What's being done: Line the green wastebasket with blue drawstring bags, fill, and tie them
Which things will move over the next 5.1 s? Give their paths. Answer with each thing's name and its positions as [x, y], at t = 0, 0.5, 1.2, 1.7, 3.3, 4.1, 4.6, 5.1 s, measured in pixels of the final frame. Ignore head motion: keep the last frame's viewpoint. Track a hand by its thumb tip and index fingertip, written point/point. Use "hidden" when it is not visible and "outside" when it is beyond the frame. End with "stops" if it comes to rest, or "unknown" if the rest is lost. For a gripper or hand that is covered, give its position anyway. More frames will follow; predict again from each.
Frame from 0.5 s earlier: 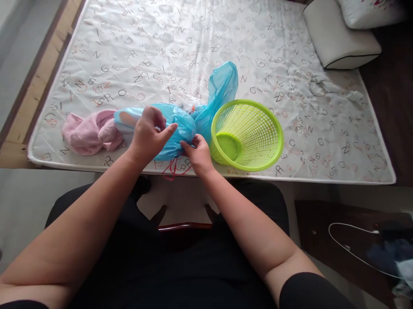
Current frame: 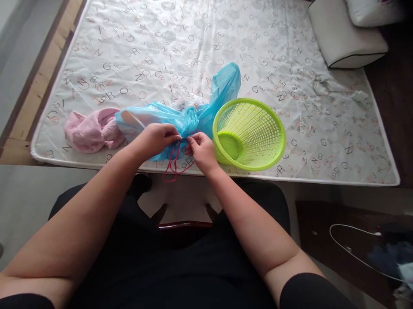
left hand: [180, 138]/[176, 140] [175, 132]/[172, 135] [178, 142]/[179, 142] [171, 140]/[171, 140] [155, 127]/[161, 128] [167, 124]/[170, 128] [141, 101]/[133, 111] [93, 78]/[125, 87]
right hand: [185, 134]/[190, 141] [190, 138]/[190, 135] [188, 140]/[188, 142] [190, 141]/[189, 138] [196, 144]/[194, 143] [194, 133]/[192, 137] [192, 137]/[191, 140] [193, 161]/[193, 163]

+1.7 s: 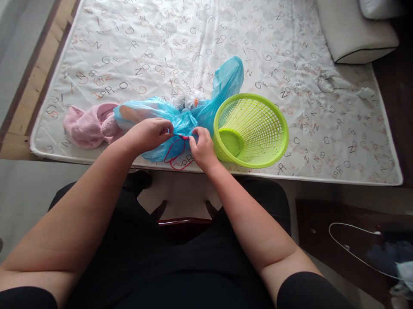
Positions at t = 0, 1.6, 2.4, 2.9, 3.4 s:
left hand: [171, 136]/[171, 136] [155, 122]/[161, 124] [167, 119]/[170, 124] [141, 95]/[132, 105] [90, 70]/[124, 80]
right hand: [190, 137]/[190, 135] [196, 141]/[194, 139] [195, 129]/[192, 133] [193, 133]/[192, 137] [193, 158]/[194, 160]

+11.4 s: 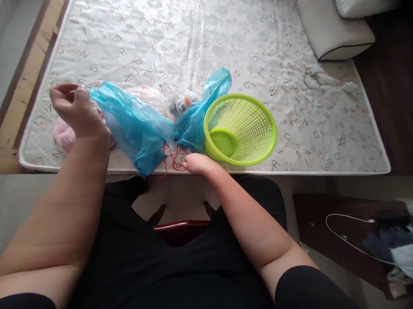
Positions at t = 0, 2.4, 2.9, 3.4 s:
green plastic wastebasket: [240, 130] [240, 130] [240, 130] [231, 159]
pink towel: [66, 136] hidden [200, 137] [215, 166]
right hand: [182, 164]/[185, 170] [164, 160]/[160, 143] [198, 142]/[190, 116] [213, 176]/[208, 158]

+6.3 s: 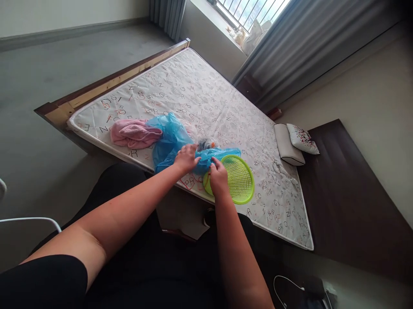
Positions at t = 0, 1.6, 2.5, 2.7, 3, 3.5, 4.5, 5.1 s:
blue drawstring bag: [210, 159] [231, 176] [224, 186] [223, 184] [231, 180] [229, 184] [223, 184] [214, 191]
left hand: [199, 158]/[197, 146] [212, 154]/[211, 153] [216, 178]/[223, 181] [209, 169]/[213, 167] [214, 163]/[211, 165] [222, 170]/[220, 170] [213, 164]/[214, 162] [211, 158]/[210, 160]
right hand: [212, 162]/[209, 156] [271, 181]/[270, 175] unknown

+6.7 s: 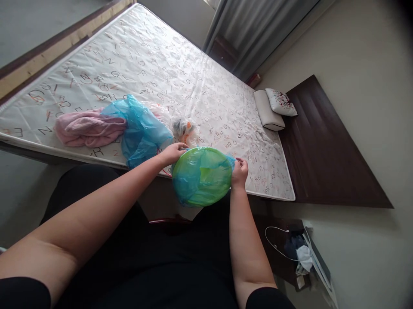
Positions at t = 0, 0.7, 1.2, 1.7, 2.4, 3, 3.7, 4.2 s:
green plastic wastebasket: [203, 176] [209, 174] [209, 172] [211, 168] [210, 168] [213, 163] [217, 165] [207, 161]
blue drawstring bag: [201, 177] [207, 175] [209, 175] [211, 170] [210, 171] [213, 166] [216, 168] [205, 164]
left hand: [192, 152]/[189, 151] [196, 161]/[200, 151] [197, 162]/[203, 153] [198, 158]/[200, 152] [198, 161]/[199, 154] [197, 161]/[195, 153] [196, 161]/[193, 151] [182, 138]/[180, 135]
right hand: [234, 160]/[233, 159] [188, 174]/[181, 172] [199, 171]/[194, 170] [198, 178]/[195, 173] [204, 164]/[204, 159] [198, 166]/[194, 165] [186, 173]/[186, 166] [194, 180]/[181, 178]

